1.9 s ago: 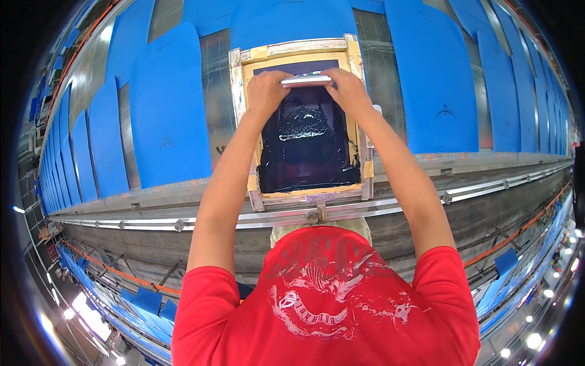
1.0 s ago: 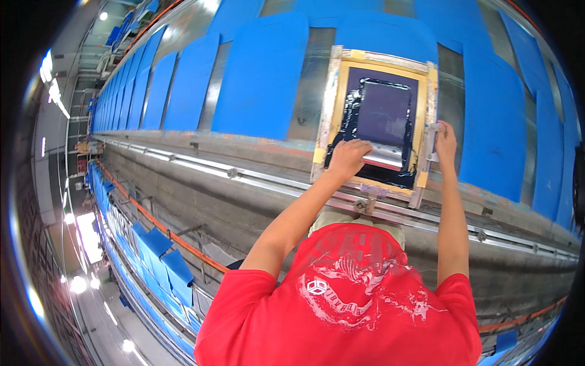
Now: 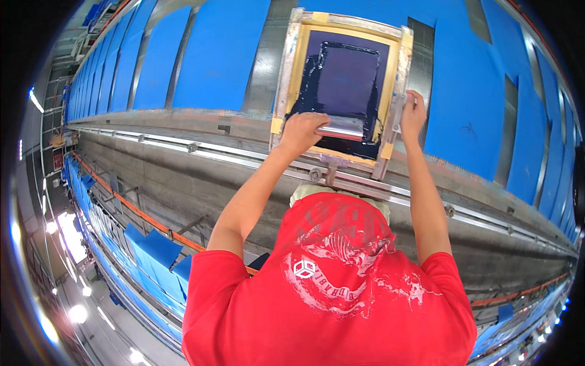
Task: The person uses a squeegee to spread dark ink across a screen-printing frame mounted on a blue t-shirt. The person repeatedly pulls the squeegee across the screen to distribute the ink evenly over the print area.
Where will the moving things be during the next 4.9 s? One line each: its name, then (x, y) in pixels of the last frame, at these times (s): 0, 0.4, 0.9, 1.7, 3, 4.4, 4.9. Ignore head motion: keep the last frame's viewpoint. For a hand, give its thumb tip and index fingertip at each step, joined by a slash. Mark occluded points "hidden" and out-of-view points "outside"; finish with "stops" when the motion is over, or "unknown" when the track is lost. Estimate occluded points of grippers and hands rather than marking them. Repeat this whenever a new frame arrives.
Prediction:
metal-handled squeegee: (340, 127) (328, 135) (338, 114) (341, 118) (353, 77) (233, 108) (220, 109)
screen-printing frame: (342, 91) (346, 91) (343, 86) (343, 86) (343, 86) (234, 73) (225, 74)
left hand: (319, 131)/(327, 121) (308, 141)/(317, 128) (316, 117)/(327, 107) (320, 114)/(329, 106) (333, 76)/(340, 68) (219, 115)/(224, 104) (209, 117)/(213, 104)
right hand: (410, 95)/(407, 93) (409, 94)/(408, 91) (404, 99)/(407, 97) (356, 132)/(357, 117) (369, 84)/(369, 75) (295, 63)/(297, 63) (284, 66)/(289, 65)

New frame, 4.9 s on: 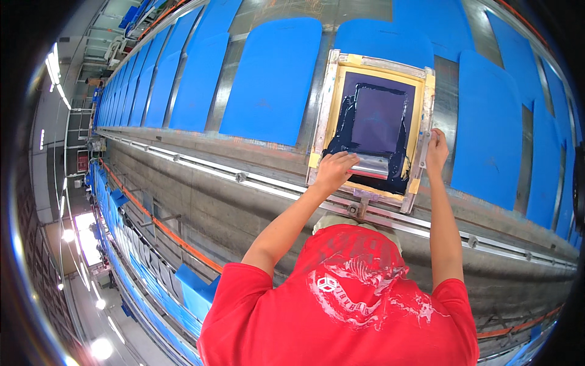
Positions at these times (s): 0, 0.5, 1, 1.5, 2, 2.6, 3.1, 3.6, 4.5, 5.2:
metal-handled squeegee: (367, 166) (365, 176) (393, 95) (366, 156) (388, 102) (383, 114) (380, 137) (366, 160) (375, 174) (384, 181)
screen-printing frame: (375, 126) (376, 127) (378, 128) (378, 128) (378, 128) (378, 128) (378, 128) (378, 128) (397, 121) (393, 129)
left hand: (349, 172)/(358, 159) (346, 181)/(356, 171) (375, 95)/(380, 87) (348, 149)/(359, 142) (373, 101)/(377, 94) (370, 112)/(372, 105) (364, 132)/(369, 128) (355, 163)/(358, 152) (354, 178)/(372, 165) (366, 183)/(379, 171)
right hand: (433, 132)/(433, 131) (434, 133)/(434, 133) (405, 107)/(410, 88) (380, 167)/(381, 154) (402, 110)/(401, 103) (400, 123)/(400, 113) (395, 147)/(395, 138) (430, 135)/(440, 130) (446, 121)/(442, 118) (445, 122)/(443, 120)

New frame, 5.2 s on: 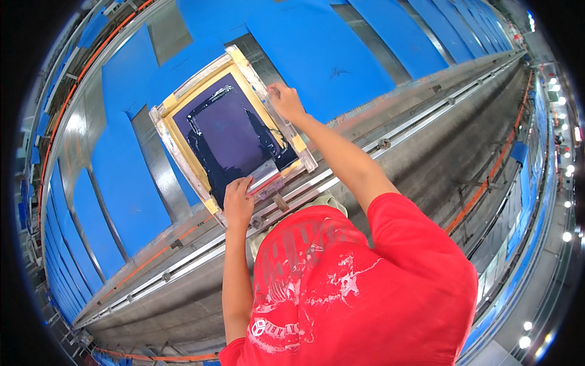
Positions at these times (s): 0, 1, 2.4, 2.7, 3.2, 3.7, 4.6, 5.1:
metal-handled squeegee: (261, 180) (210, 180) (220, 116) (222, 118) (243, 166) (218, 111) (247, 170) (244, 175)
left hand: (248, 195)/(250, 178) (217, 194)/(213, 195) (206, 128)/(209, 116) (210, 130)/(209, 120) (227, 179)/(228, 167) (207, 121)/(205, 115) (235, 181)/(232, 168) (231, 196)/(234, 175)
right hand: (271, 90)/(269, 89) (269, 102)/(266, 102) (234, 113)/(228, 98) (237, 115)/(235, 106) (265, 162)/(254, 153) (235, 106)/(232, 98) (277, 106)/(282, 91) (263, 93)/(263, 93)

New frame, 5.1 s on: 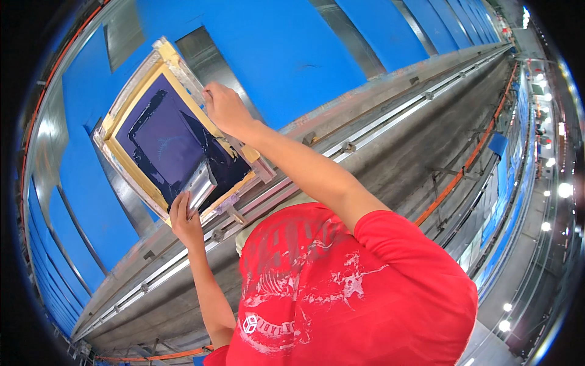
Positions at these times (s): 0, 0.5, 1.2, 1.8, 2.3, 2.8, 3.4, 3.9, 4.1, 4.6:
metal-handled squeegee: (198, 188) (213, 183) (218, 195) (211, 177) (162, 114) (200, 172) (163, 109) (181, 131) (201, 164) (210, 179)
left hand: (188, 213)/(187, 192) (205, 207)/(202, 189) (207, 212)/(205, 196) (201, 192)/(200, 181) (156, 131)/(154, 121) (187, 186)/(185, 174) (155, 123)/(150, 116) (168, 145)/(167, 137) (187, 179)/(186, 171) (203, 197)/(198, 182)
right hand: (206, 94)/(207, 92) (206, 78)/(207, 77) (221, 90)/(220, 87) (225, 91)/(227, 88) (175, 109)/(172, 98) (221, 168)/(207, 159) (178, 100)/(174, 91) (196, 123)/(189, 116) (221, 156)/(208, 148) (225, 96)/(226, 85)

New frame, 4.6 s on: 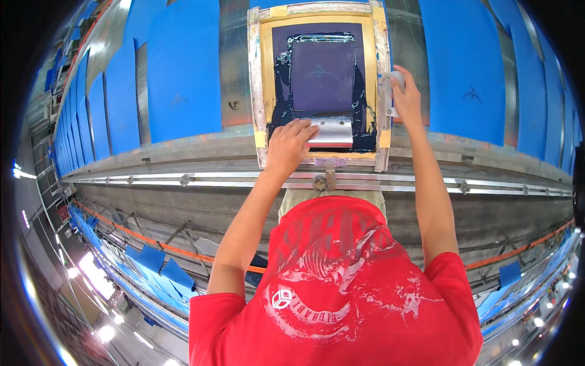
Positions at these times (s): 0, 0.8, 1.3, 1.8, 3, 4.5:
metal-handled squeegee: (326, 132) (300, 149) (295, 139) (299, 141) (283, 140) (259, 109)
screen-printing frame: (321, 84) (285, 78) (304, 69) (307, 69) (318, 73) (304, 77)
left hand: (306, 140)/(314, 126) (280, 154)/(288, 141) (279, 141)/(282, 130) (276, 147)/(284, 133) (259, 150)/(271, 133) (248, 126)/(244, 113)
right hand: (390, 77)/(394, 68) (394, 48)/(387, 43) (413, 53)/(404, 48) (417, 63)/(406, 58) (390, 70)/(391, 63) (385, 68)/(383, 63)

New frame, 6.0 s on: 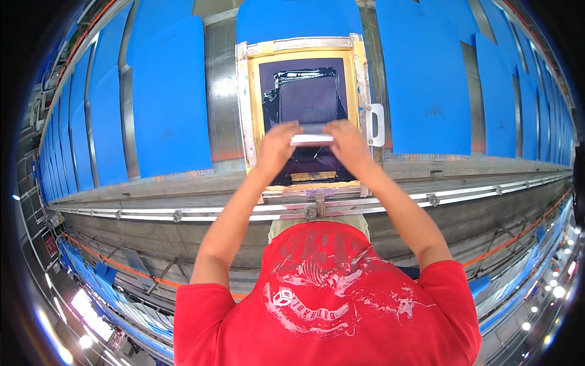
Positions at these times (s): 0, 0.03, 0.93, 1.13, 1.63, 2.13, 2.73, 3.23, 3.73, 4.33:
metal-handled squeegee: (312, 137) (311, 128) (307, 112) (305, 78) (310, 109) (315, 151) (268, 164) (170, 177) (185, 164) (176, 109)
screen-printing frame: (306, 114) (306, 114) (306, 114) (306, 114) (306, 114) (306, 114) (240, 121) (180, 137) (185, 137) (185, 137)
left hand: (293, 138)/(300, 126) (292, 132)/(299, 119) (289, 116)/(292, 104) (288, 84)/(289, 76) (294, 110)/(295, 105) (297, 160)/(299, 149) (252, 176)/(254, 162) (166, 186)/(163, 178) (179, 178)/(178, 167) (171, 122)/(172, 109)
right hand: (331, 140)/(326, 127) (331, 134)/(326, 122) (329, 116)/(324, 104) (326, 83)/(324, 73) (331, 112)/(327, 103) (373, 105)/(381, 95) (314, 87)/(313, 86) (231, 109)/(233, 108) (233, 107)/(235, 104) (178, 117)/(180, 100)

